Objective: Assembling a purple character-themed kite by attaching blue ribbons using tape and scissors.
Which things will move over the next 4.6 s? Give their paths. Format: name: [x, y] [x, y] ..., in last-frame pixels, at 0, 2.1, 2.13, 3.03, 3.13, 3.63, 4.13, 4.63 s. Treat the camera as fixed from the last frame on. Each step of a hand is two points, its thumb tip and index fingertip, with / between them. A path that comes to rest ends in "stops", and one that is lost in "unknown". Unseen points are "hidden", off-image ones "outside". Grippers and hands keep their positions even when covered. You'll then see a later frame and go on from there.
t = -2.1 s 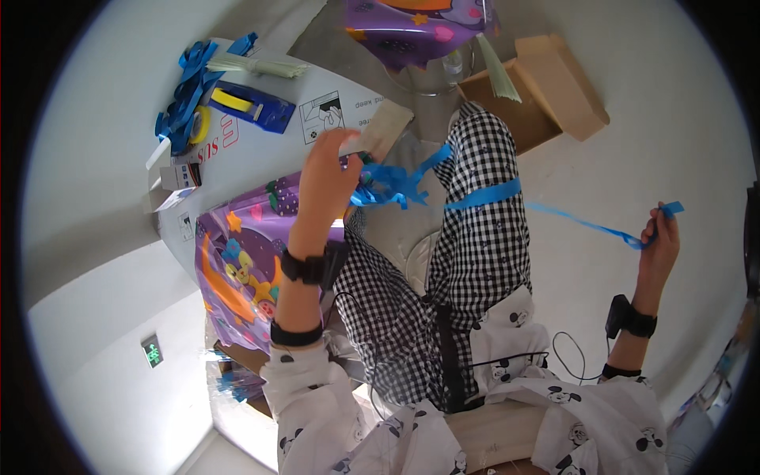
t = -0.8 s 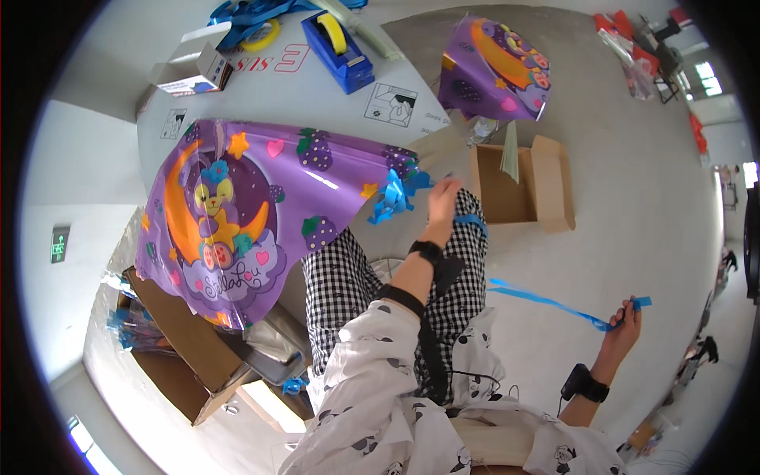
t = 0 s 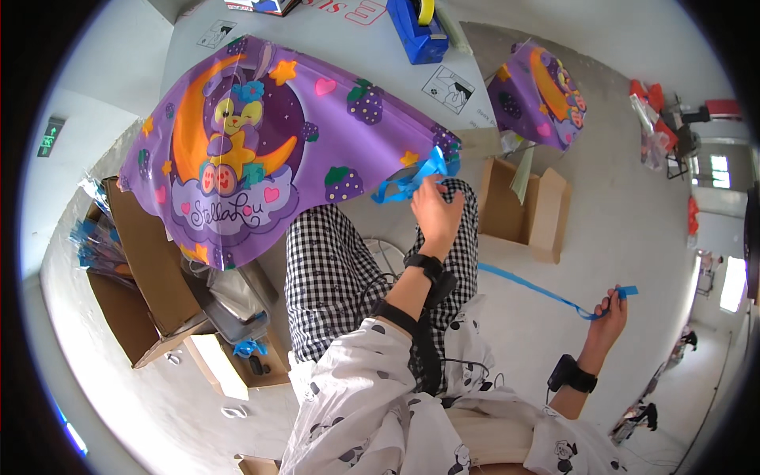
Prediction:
long blue ribbon pair: [558, 298] [554, 317] [556, 318] [534, 279] [469, 290] [254, 313] [305, 364] [329, 377]
tangled blue ribbon tails: [416, 180] [427, 169] [431, 168] [436, 175] [436, 175] [436, 175] [423, 176] [434, 179]
left hand: [457, 196]/[438, 179] [422, 196]/[411, 187] [433, 192]/[421, 183] [469, 243]/[456, 217] [436, 276]/[447, 221] [272, 329]/[291, 336] [269, 351]/[288, 355] [284, 377]/[304, 377]
right hand: [618, 293]/[617, 284] [592, 308]/[590, 301] [592, 308]/[591, 301] [593, 241]/[588, 227] [502, 248]/[491, 235] [257, 298]/[250, 277] [442, 154]/[454, 145] [463, 167]/[455, 154]

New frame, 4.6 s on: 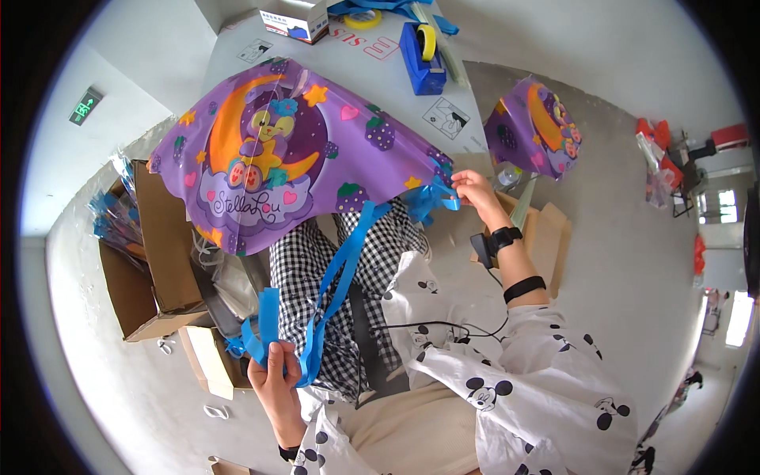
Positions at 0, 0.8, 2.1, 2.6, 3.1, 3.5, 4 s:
long blue ribbon pair: [311, 350] [336, 236] [322, 281] [290, 300] [289, 286] [309, 269] [259, 274]
tangled blue ribbon tails: [431, 198] [440, 209] [477, 247] [428, 153] stops
left hand: [270, 342]/[288, 346] [344, 245]/[349, 254] [304, 250]/[313, 262] [268, 269]/[279, 276] [271, 256]/[283, 264] [299, 263]/[309, 270] [243, 251]/[251, 244]
right hand: [458, 190]/[452, 178] [469, 234]/[463, 226] [549, 308]/[551, 303] [507, 213]/[491, 202] [508, 241]/[506, 240] [438, 45]/[440, 53] [287, 160]/[285, 158]

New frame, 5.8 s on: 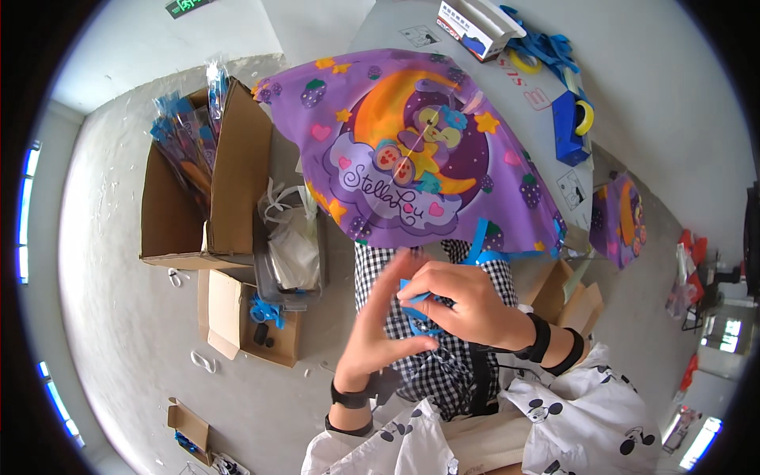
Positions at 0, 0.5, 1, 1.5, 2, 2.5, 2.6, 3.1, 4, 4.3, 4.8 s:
stack of purple cartoon kite sails: [413, 148] [408, 154] [442, 151] [423, 156] [448, 158] [468, 170] stops
long blue ribbon pair: [419, 309] [333, 269] [385, 258] [356, 270] [366, 276] [365, 261] [358, 260] [335, 238] [365, 243] [336, 188] [338, 161]
left hand: [437, 338]/[408, 263] [321, 216]/[323, 223] [390, 205]/[379, 209] [358, 209]/[348, 212] [376, 203]/[364, 207] [366, 228]/[362, 234] [353, 231]/[349, 236] [364, 243]/[361, 246] [362, 217]/[361, 221] [321, 128]/[330, 142] [323, 107]/[334, 118]
right hand: [412, 296]/[410, 289] [394, 213]/[403, 168] [497, 162]/[518, 148] [506, 152]/[529, 148] [528, 174]/[540, 174] [561, 164]/[572, 170] [576, 153]/[579, 159] [575, 140]/[574, 145] [570, 157]/[567, 159] [578, 166]/[576, 166] [582, 167]/[580, 168]

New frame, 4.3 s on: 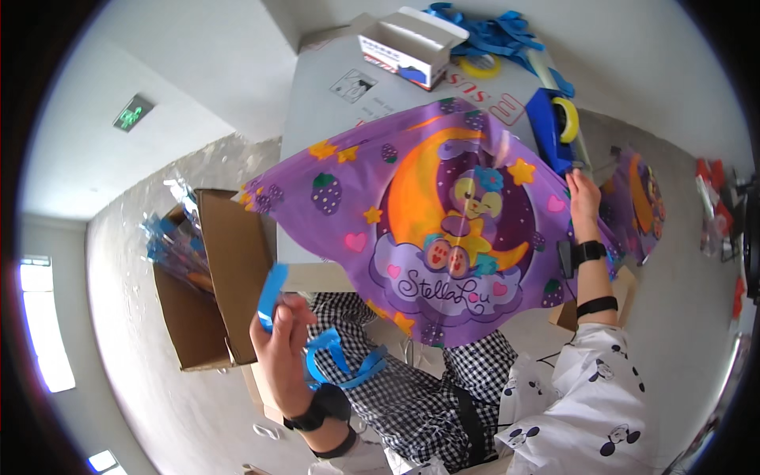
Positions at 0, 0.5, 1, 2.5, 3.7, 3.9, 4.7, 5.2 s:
stack of purple cartoon kite sails: [457, 228] [457, 228] [457, 228] [457, 228] [473, 251] [469, 247] [457, 234] [475, 249]
long blue ribbon pair: [323, 350] [316, 314] [293, 286] [281, 269] [256, 260] [260, 261] [275, 262] [266, 262]
blue tape dispenser: [552, 128] [552, 128] [552, 128] [552, 128] [543, 113] [523, 117] [322, 104] [322, 125]
left hand: [284, 301]/[300, 298] [279, 262]/[295, 265] [248, 224]/[260, 223] [293, 259]/[289, 266] [275, 250]/[266, 261] [278, 250]/[269, 260] [291, 252]/[284, 259] [284, 254]/[278, 259]
right hand: [577, 171]/[575, 170] [581, 170]/[579, 170] [581, 181]/[580, 180] [424, 265]/[418, 215] [550, 144]/[592, 138] [537, 146]/[576, 137] [332, 137]/[371, 102] [479, 161]/[510, 117]

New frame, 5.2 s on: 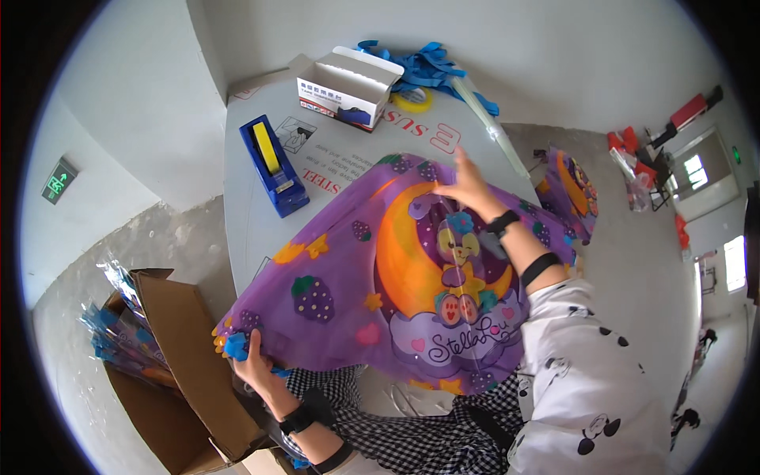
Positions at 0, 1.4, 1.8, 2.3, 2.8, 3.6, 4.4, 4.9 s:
stack of purple cartoon kite sails: [457, 275] [446, 225] stops
long blue ribbon pair: [236, 346] [279, 384] [273, 324] [322, 319] [319, 322] [326, 329] [336, 328] [306, 332]
left hand: [254, 332]/[248, 339] [283, 365]/[288, 367] [277, 330]/[297, 323] [328, 331]/[339, 328] [317, 320]/[323, 321] [320, 315]/[328, 318] [328, 321]/[326, 324] [287, 323]/[295, 322]
right hand: [433, 193]/[455, 146] [408, 204]/[402, 157] [321, 323]/[305, 286] [312, 311]/[310, 267] [315, 311]/[311, 259] [323, 301]/[315, 258] [325, 286]/[297, 257] [331, 296]/[306, 262]

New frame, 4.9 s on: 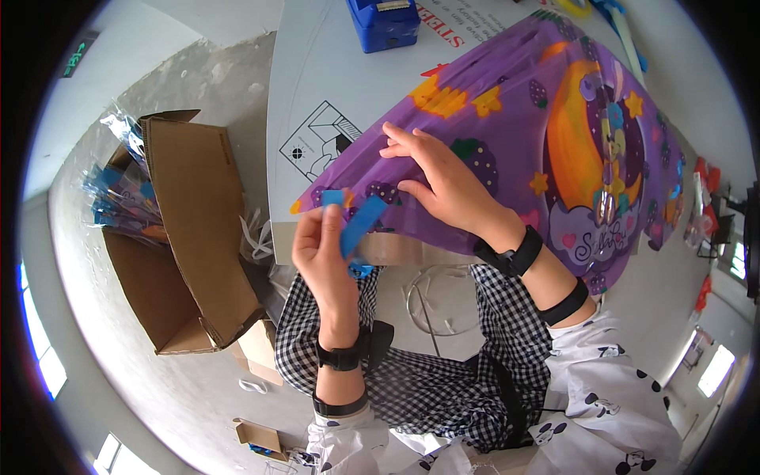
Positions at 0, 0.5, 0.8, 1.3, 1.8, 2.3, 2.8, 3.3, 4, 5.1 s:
long blue ribbon pair: [356, 223] [383, 239] [384, 225] [385, 219] [388, 219] [389, 216] [394, 212] [394, 211] [398, 214] [393, 217]
piece of clear tape: hidden hidden hidden hidden hidden hidden [393, 142] [402, 178] [401, 172] [379, 191]
left hand: [332, 204]/[343, 204] [372, 213]/[375, 221] [370, 205]/[371, 218] [374, 204]/[369, 221] [376, 203]/[375, 221] [374, 201]/[374, 220] [376, 201]/[376, 220] [375, 200]/[374, 222] [378, 201]/[375, 225] [378, 201]/[377, 218]
right hand: [406, 181]/[391, 125] [401, 182]/[384, 126] [399, 187]/[392, 131] [385, 191]/[381, 133] [387, 191]/[381, 130] [390, 186]/[384, 126] [398, 169]/[392, 138] [412, 176]/[414, 174] [411, 177]/[411, 150] [393, 194]/[393, 180]

